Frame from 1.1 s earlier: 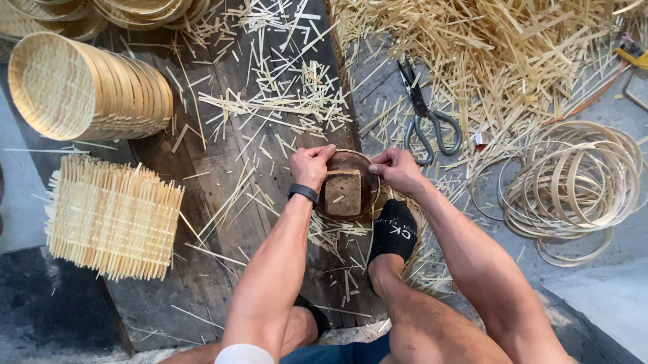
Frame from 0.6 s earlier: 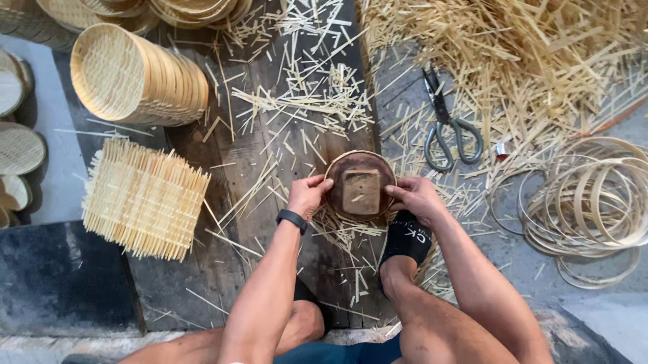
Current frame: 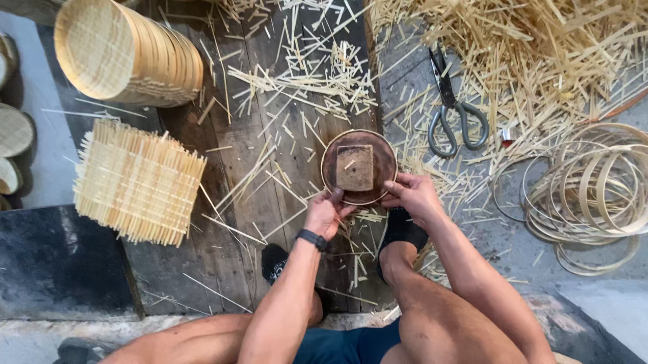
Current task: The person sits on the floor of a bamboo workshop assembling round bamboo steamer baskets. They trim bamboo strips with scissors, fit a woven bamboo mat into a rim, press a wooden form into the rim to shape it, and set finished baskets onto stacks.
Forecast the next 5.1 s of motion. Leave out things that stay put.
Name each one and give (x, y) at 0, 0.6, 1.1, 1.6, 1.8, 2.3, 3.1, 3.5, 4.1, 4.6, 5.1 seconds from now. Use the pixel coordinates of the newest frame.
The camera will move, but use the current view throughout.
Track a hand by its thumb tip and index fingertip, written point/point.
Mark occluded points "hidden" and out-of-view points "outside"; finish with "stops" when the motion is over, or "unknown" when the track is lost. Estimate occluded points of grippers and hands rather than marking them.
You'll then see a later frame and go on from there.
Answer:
round dark wooden form with block handle: (357, 168) (365, 164) (410, 180) (393, 189) (396, 184) (397, 182) (362, 159) (347, 143) (341, 139) hidden hidden
round woven bamboo basket: (358, 168) (351, 152) (323, 157) (247, 74) (95, 25) (80, 23) (82, 36) stops
square woven bamboo mat: (139, 183) (139, 183) (139, 183) (139, 183) (139, 183) (139, 183) (139, 183) (139, 183) (125, 169) (318, 151) (333, 150)
left hand: (338, 187)/(344, 186) (336, 165)/(340, 150) (289, 136)/(283, 133) (265, 131)/(271, 116) (147, 81)/(149, 58) (132, 71)/(129, 56) (330, 141)/(339, 142) (284, 145)/(276, 128) (144, 180)/(138, 170) (332, 195)/(339, 181) (303, 157)/(298, 146)
right hand: (387, 182)/(382, 180) (354, 181)/(375, 153) (435, 186)/(417, 175) (418, 192)/(401, 188) (422, 187)/(403, 182) (424, 184)/(404, 180) (384, 157)/(362, 156) (376, 148)/(372, 145) (397, 160)/(389, 163) (385, 143)/(374, 140) (375, 155)/(379, 138)

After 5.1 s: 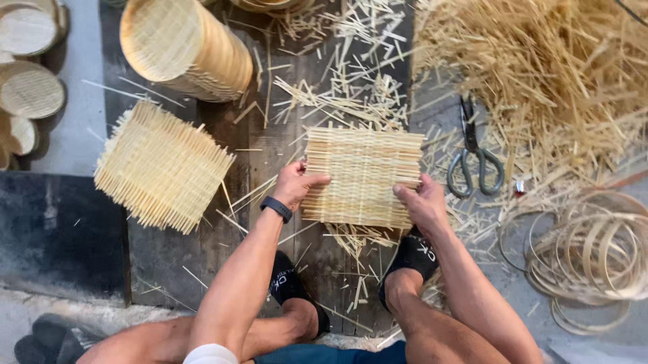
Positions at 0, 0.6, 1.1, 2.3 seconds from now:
square woven bamboo mat: (362, 177) (388, 199) stops
thin bamboo rim ring: hidden hidden (624, 264) (407, 328)
left hand: (327, 177)/(322, 165) (404, 356)/(412, 322) outside (339, 186)/(360, 249)
right hand: (396, 188)/(401, 173) (590, 256)/(619, 258) (581, 222)/(598, 240) (377, 279)/(375, 271)

